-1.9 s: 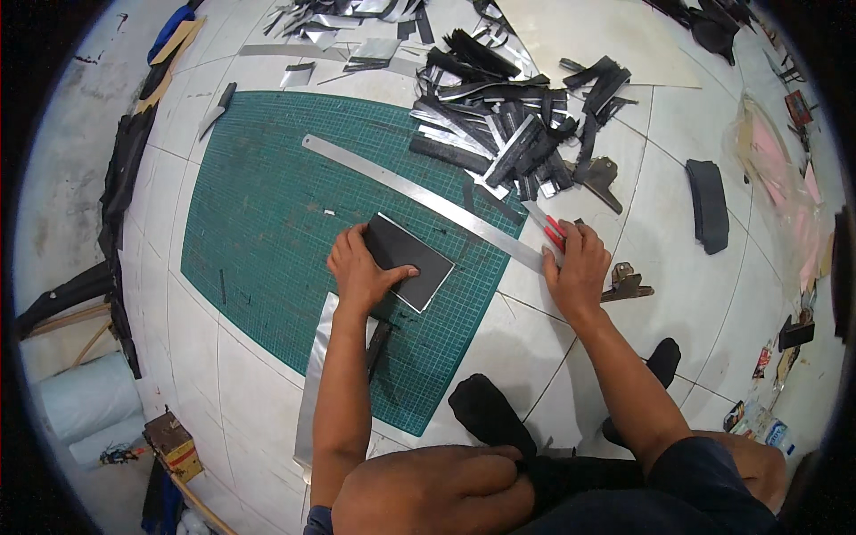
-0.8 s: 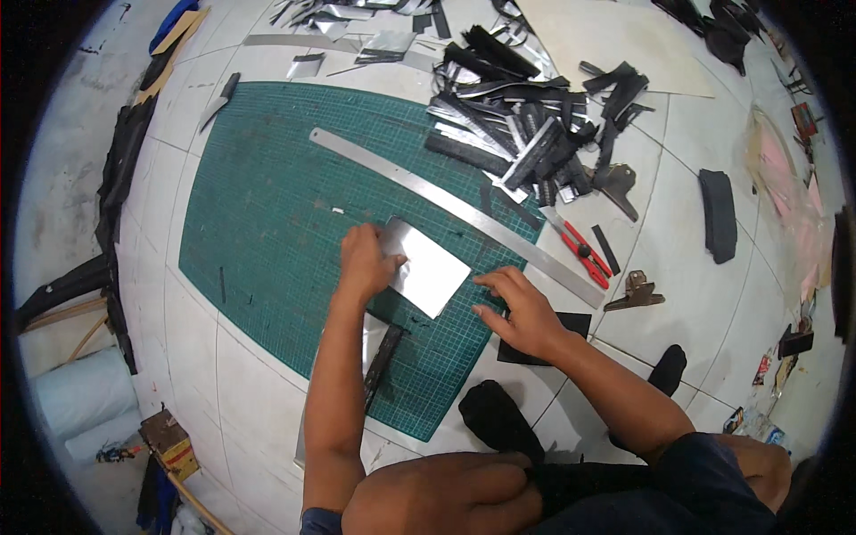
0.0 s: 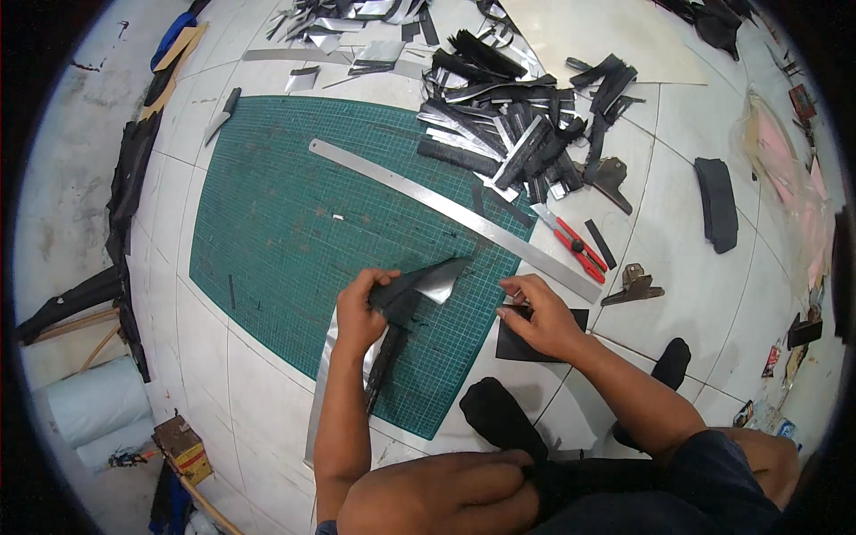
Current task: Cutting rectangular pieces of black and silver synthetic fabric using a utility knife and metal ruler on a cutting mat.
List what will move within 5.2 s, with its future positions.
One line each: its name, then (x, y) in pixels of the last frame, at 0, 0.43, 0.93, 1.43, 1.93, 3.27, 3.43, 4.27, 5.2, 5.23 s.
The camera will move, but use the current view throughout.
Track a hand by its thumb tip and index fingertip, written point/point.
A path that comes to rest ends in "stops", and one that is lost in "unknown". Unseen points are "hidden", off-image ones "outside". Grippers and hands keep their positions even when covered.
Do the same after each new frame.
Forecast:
thin bundle of silver-black fabric rectangles: (420, 286) (476, 301) (533, 298) (525, 309) (530, 307) (742, 159) (709, 197) (700, 194) hidden hidden
left hand: (391, 287)/(386, 277) (448, 313)/(432, 305) (485, 292)/(488, 283) (473, 294)/(475, 285) (471, 284)/(481, 282) (450, 321)/(445, 319) (450, 329)/(444, 326) (683, 190)/(647, 185) (706, 175)/(683, 152) (705, 175)/(683, 152)
right hand: (501, 313)/(504, 280) (515, 292)/(500, 256) (584, 286)/(573, 264) (574, 301)/(565, 283) (584, 304)/(569, 284) (754, 186)/(756, 175) (716, 222)/(717, 211) (733, 226)/(738, 217) (712, 254)/(704, 256) (711, 254)/(704, 256)

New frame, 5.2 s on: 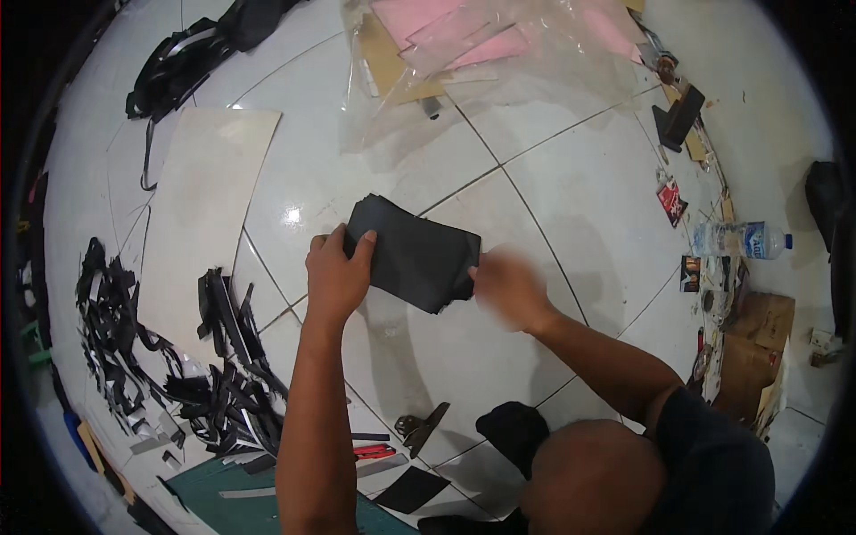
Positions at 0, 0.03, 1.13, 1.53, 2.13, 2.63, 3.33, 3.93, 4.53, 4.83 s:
thick stack of black fabric rectangles: (413, 254) (412, 254) (393, 251) (401, 238) (398, 271) stops
left hand: (373, 227)/(341, 222) (373, 228)/(341, 222) (413, 277)/(399, 277) (441, 255)/(385, 274) outside/(285, 526) outside (368, 526)/(351, 531) (369, 527)/(353, 532) (367, 524)/(348, 526) (368, 523)/(348, 525)
right hand: (477, 265)/(478, 260) (476, 266)/(476, 263) (424, 213)/(427, 191) (418, 214)/(419, 195) (406, 259)/(399, 237) (332, 524)/(317, 514) (345, 523)/(329, 510) (338, 517)/(336, 508) (294, 483)/(287, 470) (293, 483)/(282, 469)

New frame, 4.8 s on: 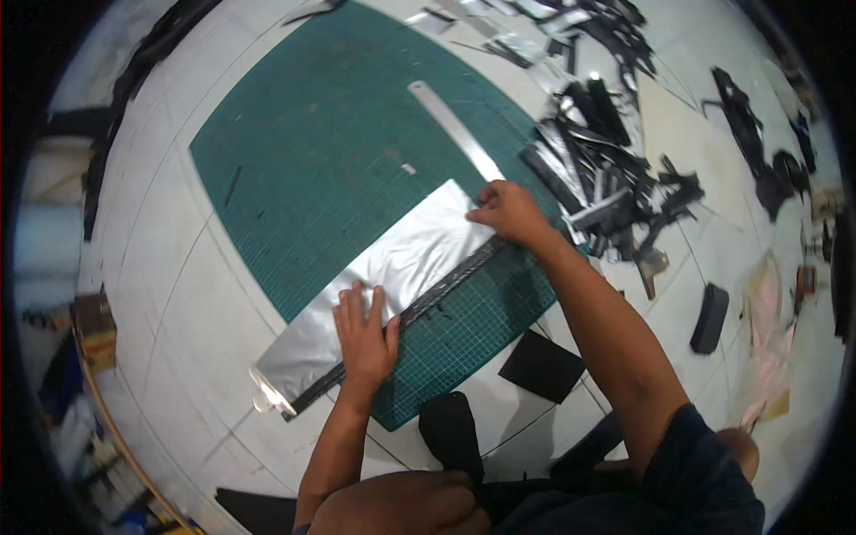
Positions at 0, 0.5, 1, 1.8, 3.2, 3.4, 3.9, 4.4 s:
long metal ruler: (488, 167) (488, 167) (515, 211) (384, 277) (399, 310) (399, 310) (393, 300) (395, 300)
black rectangular template: (543, 366) (543, 366) (543, 366) (543, 366) (410, 256) (414, 252) (424, 242) (433, 236)
long clipped silver fabric strip: (374, 294) (393, 289) (367, 298) (365, 300) stops
left hand: (391, 317)/(376, 287) (383, 314)/(370, 277) (386, 307)/(368, 271) (373, 296)/(362, 276) (365, 299)/(359, 276) (381, 298)/(365, 267) (410, 293)/(381, 255) (413, 290)/(385, 252)
right hand: (472, 213)/(484, 198) (549, 292)/(568, 277) (559, 285)/(572, 265) (456, 361)/(461, 355) (424, 260)/(430, 268) (430, 256)/(430, 269) (474, 244)/(485, 242) (468, 224)/(476, 209)

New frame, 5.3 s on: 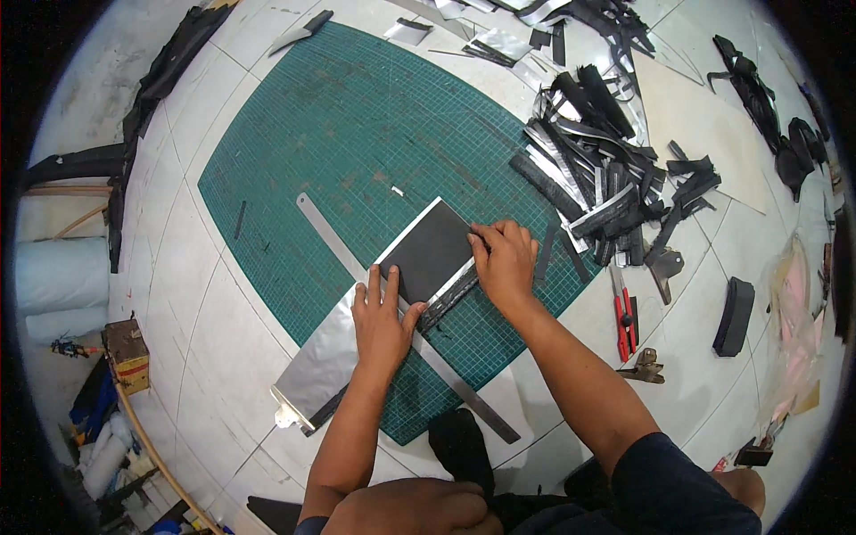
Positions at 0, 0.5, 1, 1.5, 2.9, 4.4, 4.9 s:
long metal ruler: (403, 316) (403, 318) (402, 307) (409, 303) (416, 303) stops
black rectangular template: (429, 253) (424, 252) (434, 254) (436, 251) (437, 250) (448, 221) (446, 225)
left hand: (421, 303)/(392, 266) (422, 303)/(394, 265) (412, 313)/(367, 268) (417, 325)/(370, 270) (417, 314)/(368, 260) stops
right hand: (474, 236)/(477, 224) (444, 261)/(444, 233) (432, 286)/(419, 262) (433, 282)/(421, 256) (431, 281)/(420, 255) (446, 257)/(436, 228) (615, 304)/(637, 295)

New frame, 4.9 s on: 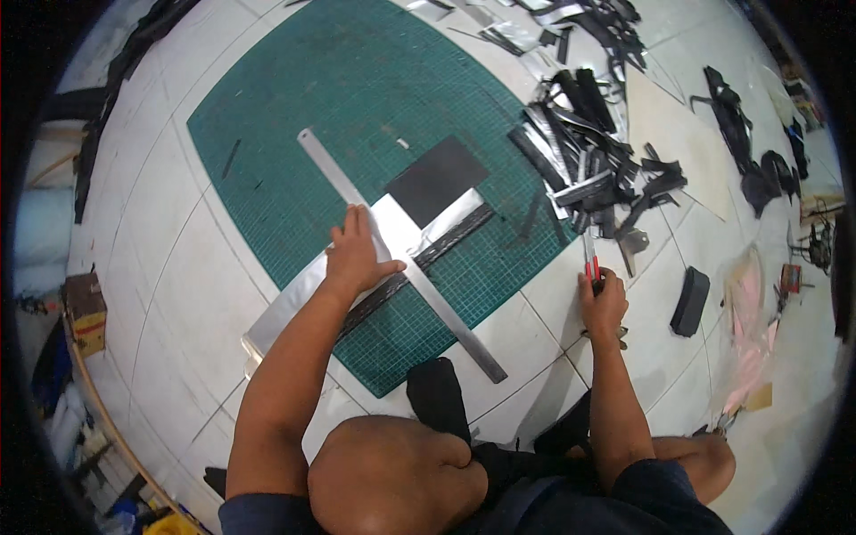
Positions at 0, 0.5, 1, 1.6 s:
red utility knife: (593, 269) (428, 238) (386, 231) (453, 304)
right hand: (581, 273)/(601, 268) (437, 260)/(446, 241) (398, 257)/(405, 242) (472, 325)/(472, 313)

